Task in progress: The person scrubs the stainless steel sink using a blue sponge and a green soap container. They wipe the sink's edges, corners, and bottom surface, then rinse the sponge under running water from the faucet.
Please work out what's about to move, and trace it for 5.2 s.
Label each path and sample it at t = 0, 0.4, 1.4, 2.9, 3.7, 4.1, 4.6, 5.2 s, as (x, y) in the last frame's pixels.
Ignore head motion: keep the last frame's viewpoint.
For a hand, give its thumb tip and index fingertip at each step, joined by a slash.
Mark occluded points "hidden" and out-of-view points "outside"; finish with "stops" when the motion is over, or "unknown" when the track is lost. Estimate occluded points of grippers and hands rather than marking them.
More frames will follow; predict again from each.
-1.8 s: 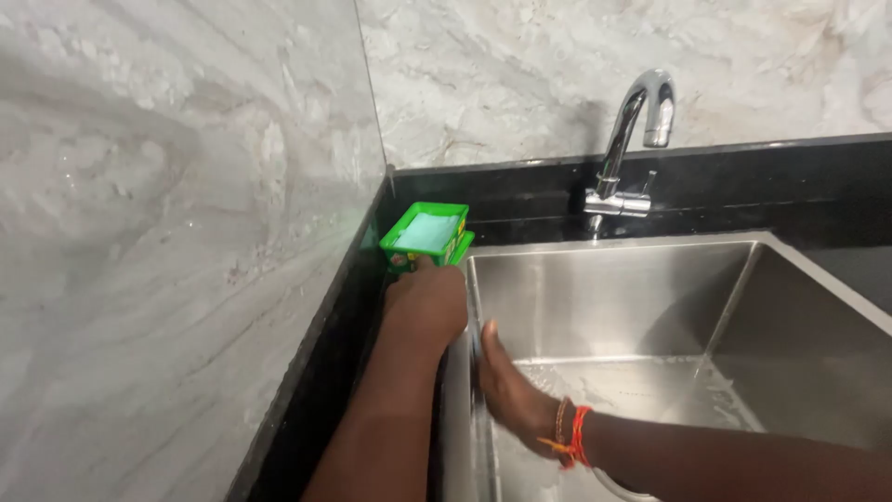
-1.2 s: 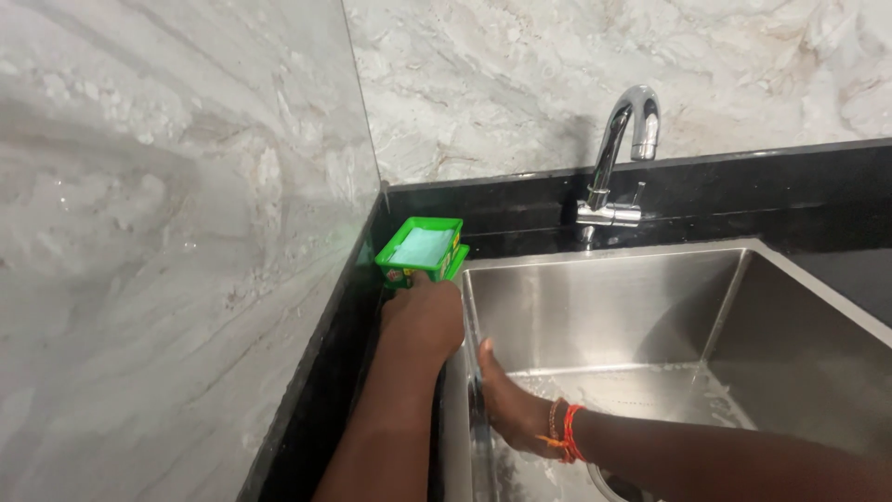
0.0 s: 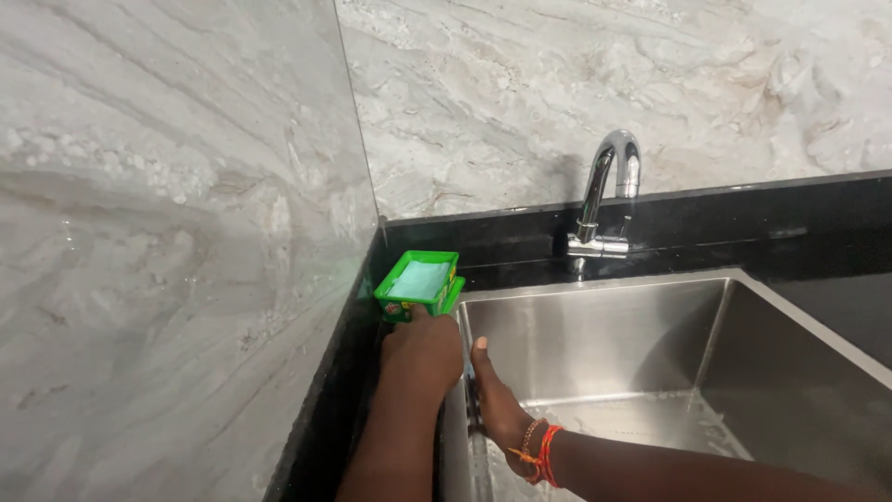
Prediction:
thin blue sponge: (472, 393) (478, 375) (478, 391) (479, 392) (476, 336) (469, 319) (460, 299) (475, 374)
right hand: (478, 339)/(453, 364) (492, 332)/(471, 352) (488, 357)/(472, 360) (486, 357)/(478, 368) (490, 333)/(463, 345) (482, 375)/(464, 380) (500, 291)/(465, 313) (485, 349)/(468, 381)

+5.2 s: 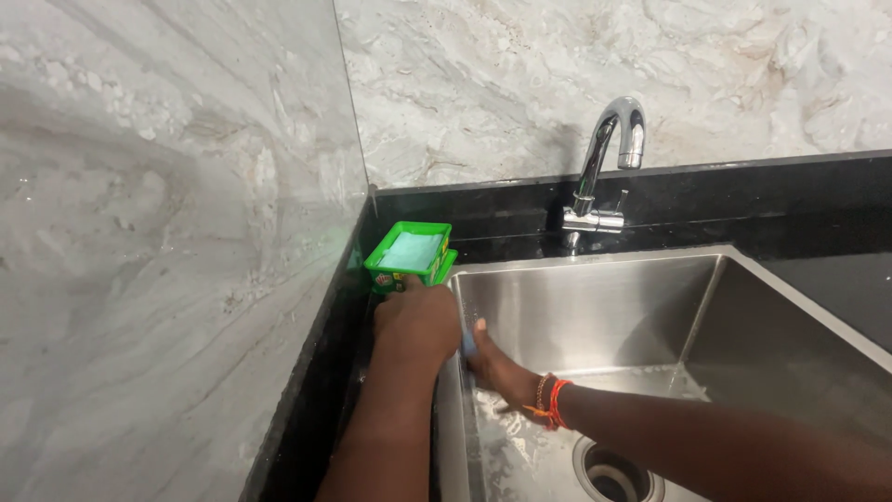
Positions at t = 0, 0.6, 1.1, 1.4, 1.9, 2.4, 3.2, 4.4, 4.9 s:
thin blue sponge: (468, 344) (473, 371) (469, 349) (466, 304) (468, 306) (470, 340) (472, 319) (465, 318) (463, 303)
right hand: (479, 319)/(460, 352) (483, 341)/(469, 371) (484, 332)/(460, 355) (486, 304)/(456, 306) (495, 293)/(459, 316) (484, 325)/(463, 339) (490, 292)/(455, 325) (496, 311)/(461, 324) (492, 301)/(451, 309)

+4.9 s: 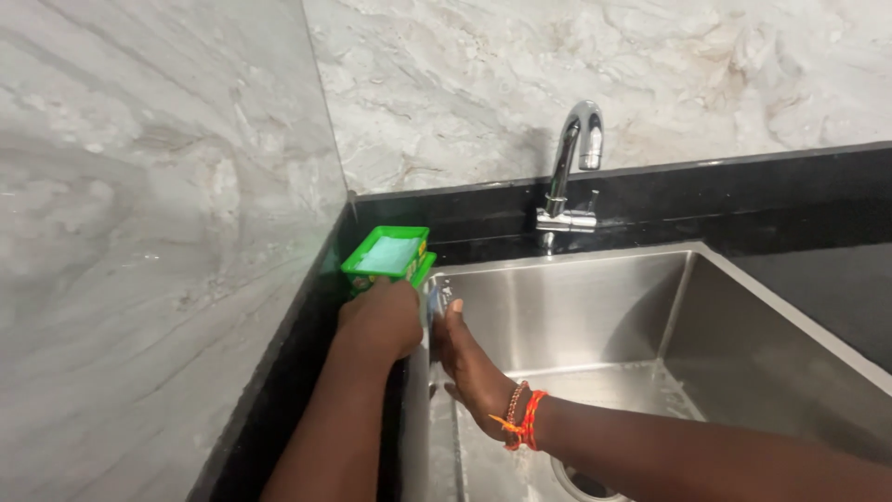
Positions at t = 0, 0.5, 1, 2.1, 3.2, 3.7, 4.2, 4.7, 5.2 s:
thin blue sponge: (435, 304) (428, 302) (432, 308) (443, 408) (444, 422) (446, 422) (448, 421) (451, 420) hidden
right hand: (459, 301)/(426, 310) (446, 309)/(427, 300) (444, 309)/(437, 361) (456, 330)/(432, 385) (443, 349)/(428, 400) (438, 344)/(403, 415) (443, 350)/(412, 358) (432, 352)/(420, 373) (442, 382)/(401, 426)

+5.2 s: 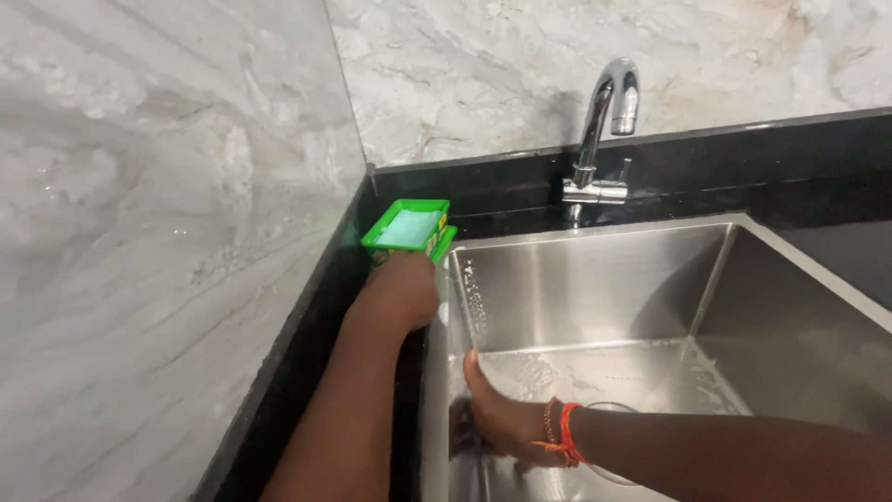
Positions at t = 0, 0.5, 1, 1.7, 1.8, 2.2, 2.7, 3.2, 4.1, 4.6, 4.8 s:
thin blue sponge: hidden hidden hidden hidden hidden hidden hidden hidden (460, 354) (453, 331) (469, 388)
right hand: (464, 357)/(423, 399) (461, 348)/(445, 409) (475, 315)/(431, 331) (468, 308)/(447, 356) (470, 297)/(437, 318) (466, 322)/(400, 363) (460, 301)/(392, 336) (459, 290)/(397, 314) (479, 295)/(457, 315) (467, 295)/(443, 290) (463, 330)/(428, 374)

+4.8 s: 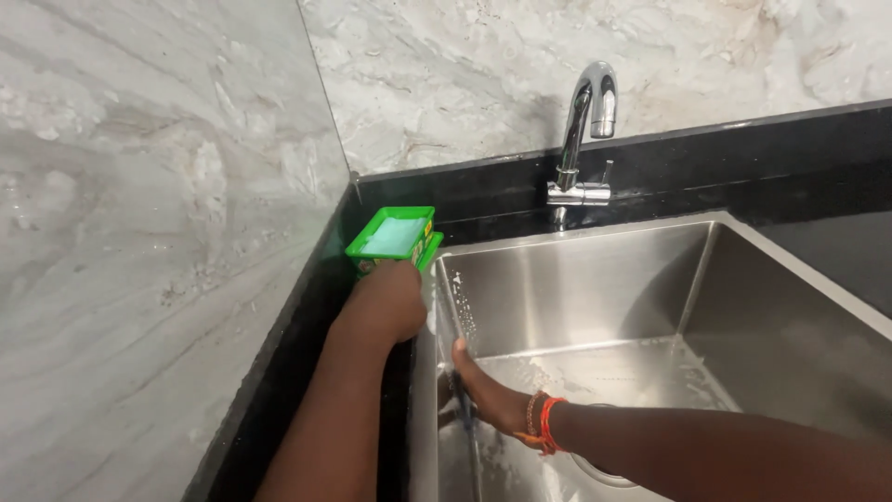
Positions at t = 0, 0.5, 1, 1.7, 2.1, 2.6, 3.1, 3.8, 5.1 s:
thin blue sponge: (464, 400) (465, 406) (463, 403) (461, 363) (466, 377) (459, 346) (466, 354) (462, 348) (448, 281)
right hand: (456, 342)/(422, 387) (452, 355)/(418, 380) (460, 339)/(441, 382) (462, 306)/(458, 332) (462, 318)/(458, 349) (460, 313)/(453, 315) (472, 312)/(456, 328) (461, 318)/(454, 328) (464, 271)/(450, 278)

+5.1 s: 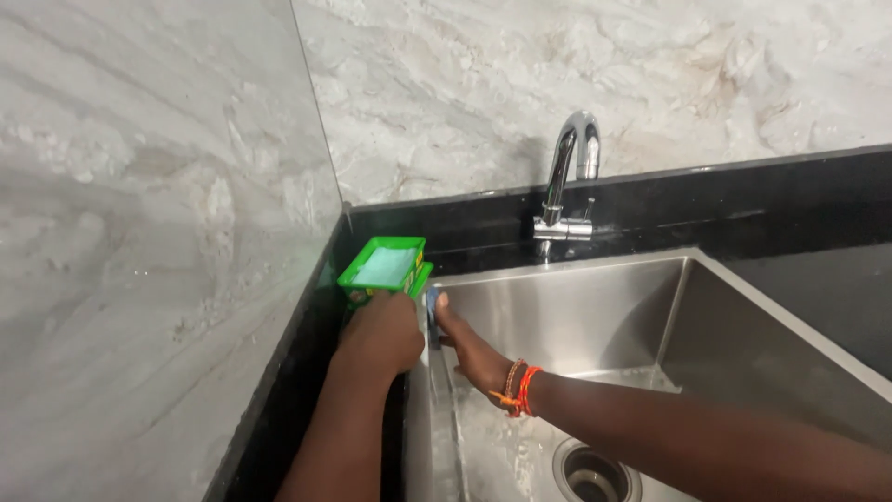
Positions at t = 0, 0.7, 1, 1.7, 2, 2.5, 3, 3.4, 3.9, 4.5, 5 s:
thin blue sponge: (433, 315) (449, 387) (435, 312) (429, 300) (440, 338) (431, 319) (432, 332) (428, 336) (425, 323) (428, 345) (429, 348)
right hand: (449, 306)/(434, 312) (449, 333)/(440, 338) (446, 301)/(413, 312) (429, 337)/(419, 302) (445, 332)/(425, 356) (438, 322)/(428, 311) (438, 318)/(440, 325) (424, 323)/(440, 324) (421, 309)/(428, 314) (423, 328)/(429, 335) (426, 334)/(427, 339)

